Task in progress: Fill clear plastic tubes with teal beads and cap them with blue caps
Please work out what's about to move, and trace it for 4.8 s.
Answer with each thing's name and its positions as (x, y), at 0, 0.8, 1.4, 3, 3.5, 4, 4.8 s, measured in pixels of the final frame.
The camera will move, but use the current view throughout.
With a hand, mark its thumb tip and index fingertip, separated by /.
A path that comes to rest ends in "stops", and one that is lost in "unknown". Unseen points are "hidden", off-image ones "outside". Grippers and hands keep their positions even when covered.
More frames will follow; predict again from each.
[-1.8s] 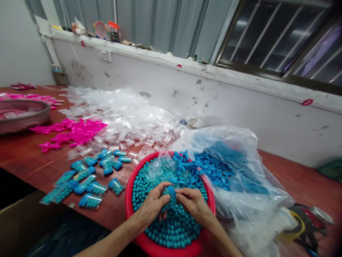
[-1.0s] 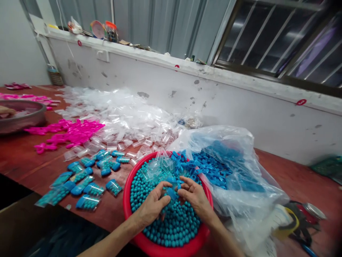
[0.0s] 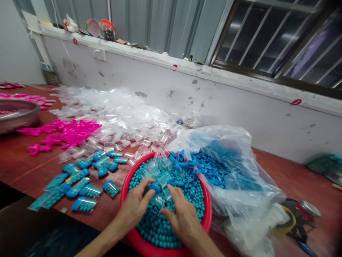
clear plastic tube: (151, 196) (96, 177) stops
blue cap: (154, 188) (98, 182) stops
clear plastic tube: hidden hidden (163, 193) (171, 203) (173, 199) stops
blue cap: hidden hidden hidden hidden (185, 181) (182, 185) (179, 191)
left hand: (153, 189)/(155, 183) (165, 200)/(169, 193) (162, 191)/(165, 189) (163, 208)/(165, 211) (177, 197)/(177, 197) (181, 192)/(176, 193) (177, 193)/(175, 194)
right hand: (165, 208)/(167, 187) (177, 191)/(173, 188) (173, 192)/(169, 184) (190, 190)/(186, 185) (182, 183)/(181, 178) (188, 186)/(182, 182) (187, 190)/(180, 185)

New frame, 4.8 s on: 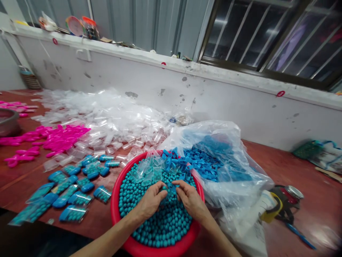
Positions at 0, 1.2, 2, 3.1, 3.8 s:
blue cap: (172, 188) (167, 186) (166, 188) (164, 186) (163, 188)
left hand: (168, 191)/(168, 192) (168, 189)/(168, 182) (167, 191)/(168, 183) (169, 191)/(169, 178) (165, 190)/(168, 184)
right hand: (179, 187)/(172, 183) (172, 183)/(174, 193) (170, 189)/(174, 198) (157, 210)/(165, 178) (156, 206)/(161, 184)

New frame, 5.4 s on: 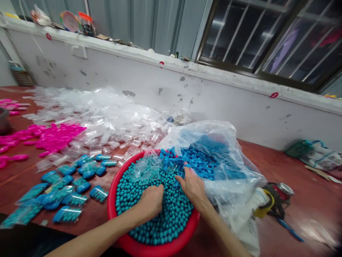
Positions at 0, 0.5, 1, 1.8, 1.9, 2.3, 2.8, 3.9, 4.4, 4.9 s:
clear plastic tube: hidden (163, 191) (162, 193) (163, 192) (163, 193) (164, 193) (166, 195) (163, 199) (124, 203) (76, 208)
blue cap: hidden (174, 177) (168, 183) (165, 182) (164, 183) (167, 184) (168, 186) (163, 186) (123, 192) (71, 200)
left hand: (159, 201)/(162, 197) (170, 189)/(170, 188) (168, 187)/(166, 186) (167, 182)/(167, 177) (166, 182)/(167, 178) (170, 184)/(168, 177) (170, 185)/(170, 182) (166, 186)/(169, 184) (102, 175)/(102, 166) (152, 190)/(152, 188)
right hand: (177, 178)/(181, 172) (176, 181)/(174, 175) (173, 183)/(167, 178) (170, 182)/(163, 185) (168, 183)/(163, 188) (171, 184)/(164, 186) (174, 188)/(169, 185) (156, 205)/(162, 175) (165, 189)/(161, 181) (152, 197)/(151, 194)

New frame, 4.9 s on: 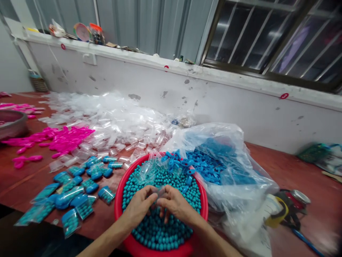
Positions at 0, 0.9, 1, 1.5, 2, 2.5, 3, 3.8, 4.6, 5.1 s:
clear plastic tube: (159, 195) (168, 195) (168, 196) (166, 196) (168, 199) (168, 202) (169, 200) (165, 203) (66, 219) (66, 219)
blue cap: hidden hidden (187, 182) (171, 186) (169, 190) (169, 194) (169, 191) (165, 191) (72, 222) (72, 222)
clear plastic tube: hidden hidden hidden hidden hidden hidden hidden hidden (153, 177) (162, 193)
left hand: (158, 193)/(158, 191) (179, 189)/(175, 192) (177, 188)/(174, 191) (173, 190)/(172, 189) (173, 194)/(172, 182) (171, 195)/(172, 188) (171, 192)/(171, 185) (169, 192)/(171, 190) (138, 185)/(142, 176) (163, 196)/(164, 197)
right hand: (158, 201)/(157, 197) (184, 181)/(182, 178) (183, 181)/(182, 179) (177, 187)/(171, 181) (177, 190)/(171, 196) (175, 195)/(169, 202) (176, 189)/(174, 177) (158, 213)/(165, 187) (157, 184)/(152, 183) (173, 180)/(170, 172)

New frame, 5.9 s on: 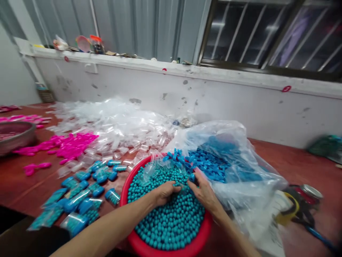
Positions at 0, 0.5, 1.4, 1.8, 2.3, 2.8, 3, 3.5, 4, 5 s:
clear plastic tube: (177, 189) (177, 190) (175, 192) (173, 193) (173, 193) (174, 196) (174, 197) (173, 199) (175, 199) (170, 206)
blue cap: (192, 178) (200, 176) (189, 189) (183, 194) (183, 192) (177, 189) (177, 189) (176, 191) (178, 191) (169, 192)
left hand: (186, 189)/(186, 189) (185, 190)/(180, 191) (181, 188)/(178, 190) (176, 188)/(175, 191) (175, 187)/(174, 190) (180, 190)/(177, 182) (181, 191)/(178, 183) (181, 192)/(179, 186) (182, 192)/(180, 184) (172, 193)/(174, 193)
right hand: (189, 180)/(189, 182) (198, 176)/(193, 173) (192, 184)/(186, 177) (186, 196)/(180, 188) (187, 193)/(181, 189) (184, 190)/(182, 196) (184, 192)/(181, 198) (183, 195)/(179, 201) (186, 188)/(182, 179) (160, 221)/(168, 187)

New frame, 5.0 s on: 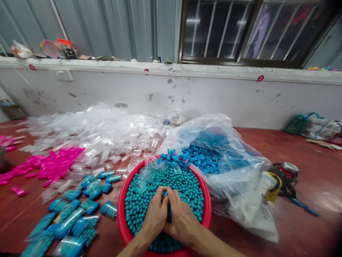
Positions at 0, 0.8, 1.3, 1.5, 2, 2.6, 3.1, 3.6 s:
clear plastic tube: (168, 208) (101, 222) stops
blue cap: (166, 194) (91, 231) stops
clear plastic tube: hidden hidden hidden (164, 191) (159, 188) (156, 181) (165, 199) (171, 196)
left hand: (169, 195)/(171, 194) (147, 186)/(146, 178) (150, 189)/(153, 192) (154, 198)/(162, 188) (154, 194)/(158, 181) (156, 183)/(156, 184) (163, 205)/(164, 205) (177, 194)/(176, 197)
right hand: (161, 226)/(165, 189) (184, 162)/(184, 153) (178, 175)/(171, 170) (181, 174)/(174, 168) (174, 185)/(173, 188) (172, 191)/(170, 191) (182, 193)/(182, 193) (180, 186)/(176, 186)

